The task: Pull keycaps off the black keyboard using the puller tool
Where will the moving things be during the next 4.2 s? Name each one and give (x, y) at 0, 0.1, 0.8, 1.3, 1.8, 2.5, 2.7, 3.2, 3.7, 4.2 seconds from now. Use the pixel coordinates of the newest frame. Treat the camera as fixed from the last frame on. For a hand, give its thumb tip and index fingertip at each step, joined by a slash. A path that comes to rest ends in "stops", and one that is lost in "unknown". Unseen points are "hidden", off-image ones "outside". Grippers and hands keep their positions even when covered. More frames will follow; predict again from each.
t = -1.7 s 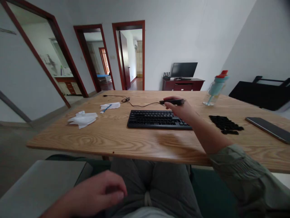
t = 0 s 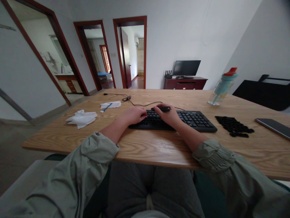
left hand: (146, 117)/(146, 117) (146, 117)/(147, 117) (146, 115)/(144, 114) (145, 113)/(143, 111) (146, 115)/(145, 114) (145, 116)/(146, 116) (146, 116)/(146, 117) (147, 117)/(146, 118) (148, 117)/(147, 119) (149, 112)/(150, 108)

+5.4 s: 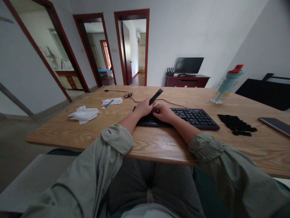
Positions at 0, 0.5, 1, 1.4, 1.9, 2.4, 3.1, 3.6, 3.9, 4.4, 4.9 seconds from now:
black keycap puller tool: (155, 97) (137, 87) (141, 89) (144, 90) (150, 95) (157, 104) (162, 103) (166, 102) stops
left hand: (154, 101)/(153, 102) (142, 91)/(141, 96) unknown
right hand: (154, 113)/(151, 113) (155, 110)/(153, 108) (145, 115)/(140, 112) (160, 111)/(158, 110) (169, 112)/(167, 111) (163, 110)/(161, 105) (163, 101)/(162, 102) (167, 99)/(167, 103) stops

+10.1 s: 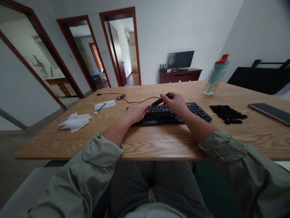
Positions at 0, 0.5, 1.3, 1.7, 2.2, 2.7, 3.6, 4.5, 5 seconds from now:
black keycap puller tool: (161, 101) (161, 101) (163, 102) (162, 102) (161, 105) (164, 104) (151, 96) (119, 87) (118, 88)
left hand: (148, 110)/(146, 112) (148, 111)/(148, 112) (149, 112)/(149, 113) (149, 111)/(150, 113) (149, 112)/(149, 114) (149, 112)/(149, 112) (153, 100)/(152, 100) (129, 88)/(126, 92) (128, 94)/(125, 95)
right hand: (160, 95)/(163, 103) (160, 96)/(165, 103) (161, 98)/(166, 105) (161, 98)/(165, 103) (161, 104)/(164, 105) (163, 102)/(166, 105) (153, 112)/(149, 110) (153, 113)/(152, 112) (136, 111)/(132, 111)

